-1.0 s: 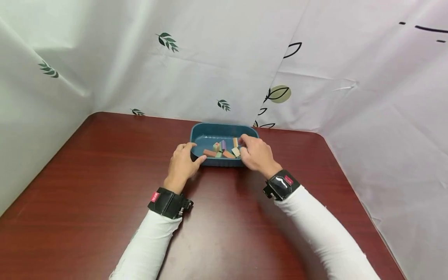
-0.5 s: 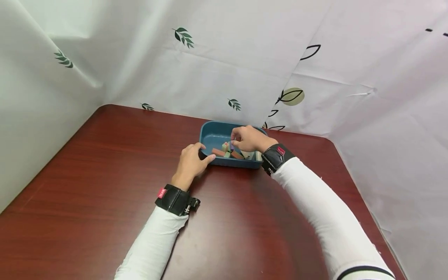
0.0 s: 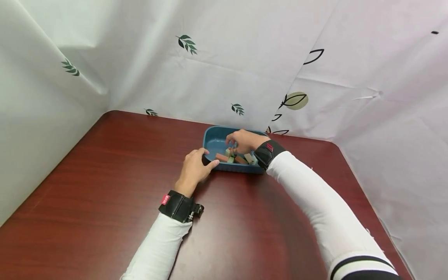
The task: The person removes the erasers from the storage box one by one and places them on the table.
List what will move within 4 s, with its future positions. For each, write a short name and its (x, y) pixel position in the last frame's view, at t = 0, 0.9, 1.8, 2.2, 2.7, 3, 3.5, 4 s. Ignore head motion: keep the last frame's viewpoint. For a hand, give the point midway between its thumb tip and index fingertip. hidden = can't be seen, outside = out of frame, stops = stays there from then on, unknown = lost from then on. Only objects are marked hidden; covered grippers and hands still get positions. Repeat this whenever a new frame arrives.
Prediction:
orange and green eraser: (230, 152) (229, 153) (234, 144) (240, 144) (239, 157) (231, 171) (222, 189) (219, 197)
right hand: (229, 150) (229, 155) (233, 143) (239, 142) (239, 152) (232, 167) (223, 185) (220, 192)

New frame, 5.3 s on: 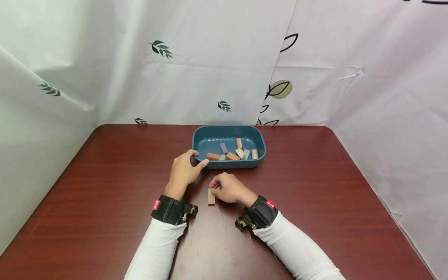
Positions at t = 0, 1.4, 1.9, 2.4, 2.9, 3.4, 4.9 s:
right hand: (211, 192) (225, 140) (227, 142) (222, 150) (223, 153) (223, 153) (227, 155)

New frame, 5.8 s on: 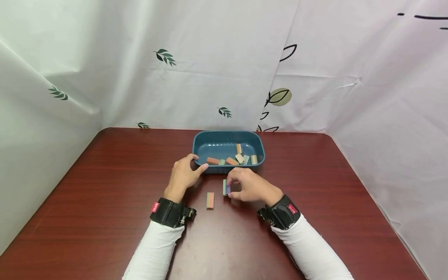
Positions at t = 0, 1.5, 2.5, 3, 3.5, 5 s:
purple and green eraser: (227, 187) (225, 198) stops
right hand: (229, 192) (229, 203) (228, 199) (232, 173) (233, 148) (240, 149)

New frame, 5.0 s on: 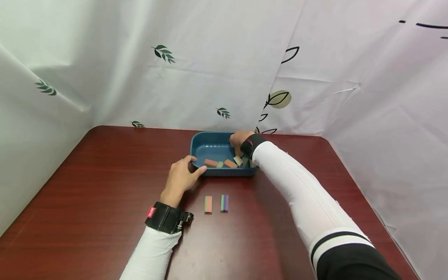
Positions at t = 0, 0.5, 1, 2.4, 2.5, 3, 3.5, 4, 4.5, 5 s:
orange and blue eraser: (237, 151) (237, 151) (239, 149) (235, 165) (236, 167) (240, 184) (238, 196) (237, 200) stops
right hand: (239, 151) (238, 152) (239, 150) (235, 166) (236, 169) (238, 186) (238, 200) (237, 205) stops

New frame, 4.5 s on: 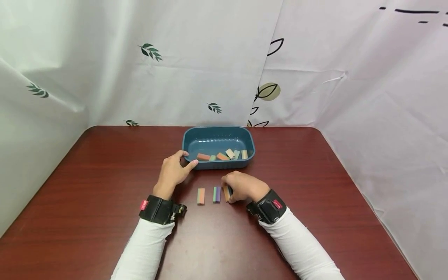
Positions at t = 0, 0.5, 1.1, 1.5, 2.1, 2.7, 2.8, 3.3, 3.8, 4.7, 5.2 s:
cream eraser: (230, 154) (230, 154) (230, 154) (230, 154) (230, 154) (230, 153) (229, 153) (229, 153) (229, 152) (227, 145) (232, 154)
right hand: (226, 196) (226, 197) (229, 167) (232, 146) (232, 147) (234, 156) (235, 157) (235, 157) (232, 155) (228, 148) (232, 156)

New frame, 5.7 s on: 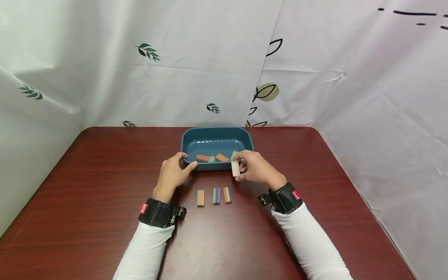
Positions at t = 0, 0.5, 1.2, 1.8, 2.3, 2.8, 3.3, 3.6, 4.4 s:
cream eraser: (235, 168) (241, 181) (238, 188) stops
right hand: (236, 172) (241, 185) (239, 193) (240, 195) (240, 196) (236, 187) (237, 159) (232, 149) (223, 157)

